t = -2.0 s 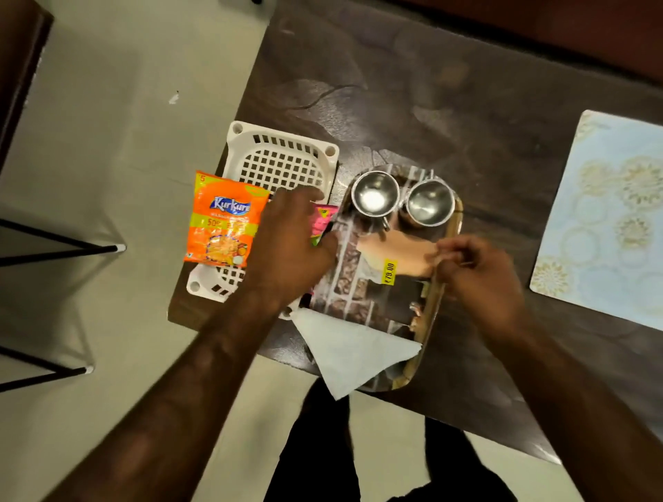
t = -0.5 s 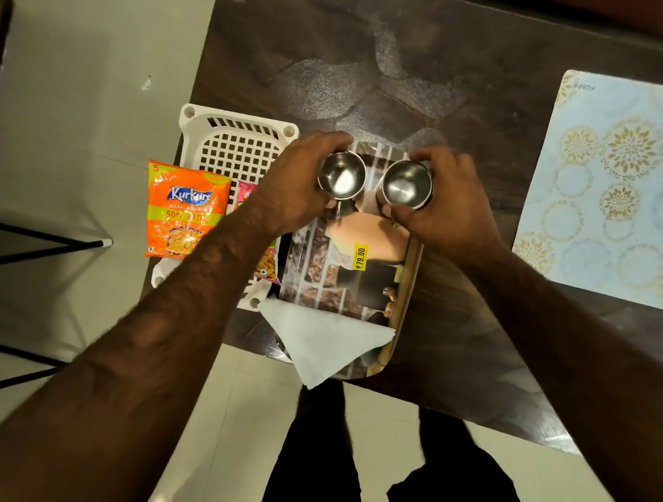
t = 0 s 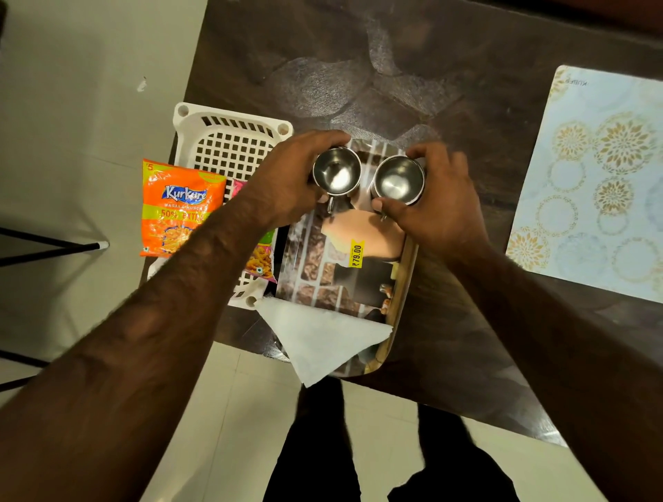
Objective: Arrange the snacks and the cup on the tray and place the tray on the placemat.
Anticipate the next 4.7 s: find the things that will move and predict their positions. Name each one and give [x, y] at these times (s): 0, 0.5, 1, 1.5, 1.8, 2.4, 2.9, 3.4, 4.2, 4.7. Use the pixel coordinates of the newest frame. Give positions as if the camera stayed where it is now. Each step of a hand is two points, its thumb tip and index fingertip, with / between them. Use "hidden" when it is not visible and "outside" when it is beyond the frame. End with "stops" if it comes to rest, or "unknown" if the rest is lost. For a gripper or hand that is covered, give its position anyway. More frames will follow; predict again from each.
white folded napkin: [319, 336] [319, 336] [319, 343] [336, 358] [332, 350] [332, 329] [326, 339] stops
pink Tedhe Medhe snack packet: [259, 238] [259, 238] [259, 238] [259, 238] [259, 238] [259, 238] [259, 238] [259, 238] [235, 225] [359, 290]
left hand: [319, 192]/[339, 136] [323, 195]/[341, 132] [308, 320]/[326, 288] [312, 339]/[310, 326] [304, 321]/[297, 315] [318, 327]/[319, 323] [319, 351]/[314, 347] [318, 346]/[307, 344] [234, 250]/[229, 222] [338, 307]/[339, 266]
right hand: [373, 205]/[412, 156] [381, 203]/[422, 145] [339, 350]/[338, 315] [357, 342]/[354, 335] [356, 332]/[359, 327] [358, 316]/[361, 315] [355, 323]/[359, 318] [353, 324]/[357, 316] [248, 222]/[271, 239] [368, 286]/[369, 285]

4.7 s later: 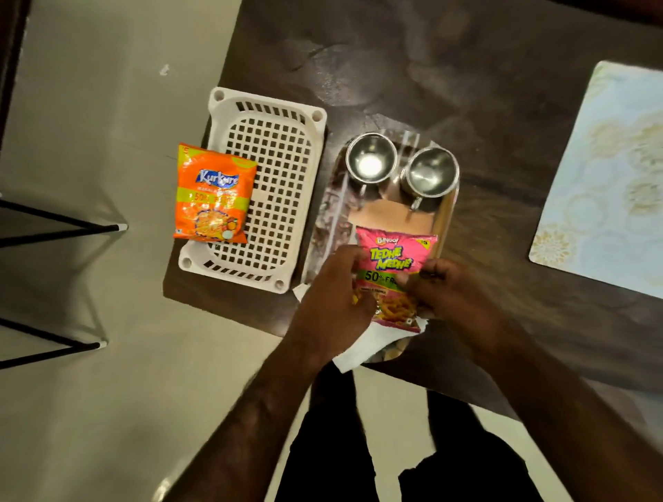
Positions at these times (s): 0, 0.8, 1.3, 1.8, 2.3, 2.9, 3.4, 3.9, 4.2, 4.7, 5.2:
steel cup with handle: [371, 159] [371, 159] [371, 159] [371, 159] [371, 159] [371, 159] [371, 159] [371, 159] [371, 159] [371, 159] [426, 168]
steel cup with handle: [432, 173] [432, 173] [432, 173] [432, 173] [432, 173] [432, 173] [432, 173] [432, 173] [432, 173] [432, 173] [478, 208]
white folded napkin: [360, 342] [360, 342] [360, 342] [360, 342] [360, 342] [360, 342] [360, 342] [360, 342] [360, 342] [360, 342] [341, 331]
pink Tedhe Medhe snack packet: [393, 277] [420, 256] [420, 256] [420, 256] [420, 256] [420, 256] [420, 256] [420, 256] [420, 256] [420, 256] [435, 288]
orange Kurkure snack packet: [214, 195] [221, 188] [226, 193] [342, 251] [354, 235] [354, 236] [354, 236] [354, 236] [354, 236] [354, 236] [370, 239]
white plastic basket: [256, 189] [256, 189] [256, 189] [256, 189] [256, 189] [264, 192] [238, 217] [235, 220] [230, 220] stops
printed serving tray: [377, 228] [377, 228] [377, 228] [377, 228] [377, 228] [377, 228] [377, 228] [377, 228] [377, 228] [384, 248] [393, 263]
left hand: [369, 293]/[372, 254] [234, 222]/[215, 201] [199, 206]/[190, 203] [314, 260]/[304, 247] [336, 238]/[320, 226] [260, 299]/[266, 269] [227, 315]/[239, 292] [222, 317]/[238, 294] [266, 350]/[258, 323] [339, 352]/[334, 338] [320, 346]/[316, 321]
right hand: [398, 275]/[399, 274] [464, 263]/[473, 245] [368, 266]/[358, 255] [364, 272]/[365, 256] [367, 268]/[372, 241] [385, 305]/[374, 282] [388, 308]/[375, 287] [401, 287]/[387, 266] [425, 156]/[413, 148] [396, 127]/[395, 138] [465, 151]/[455, 156]

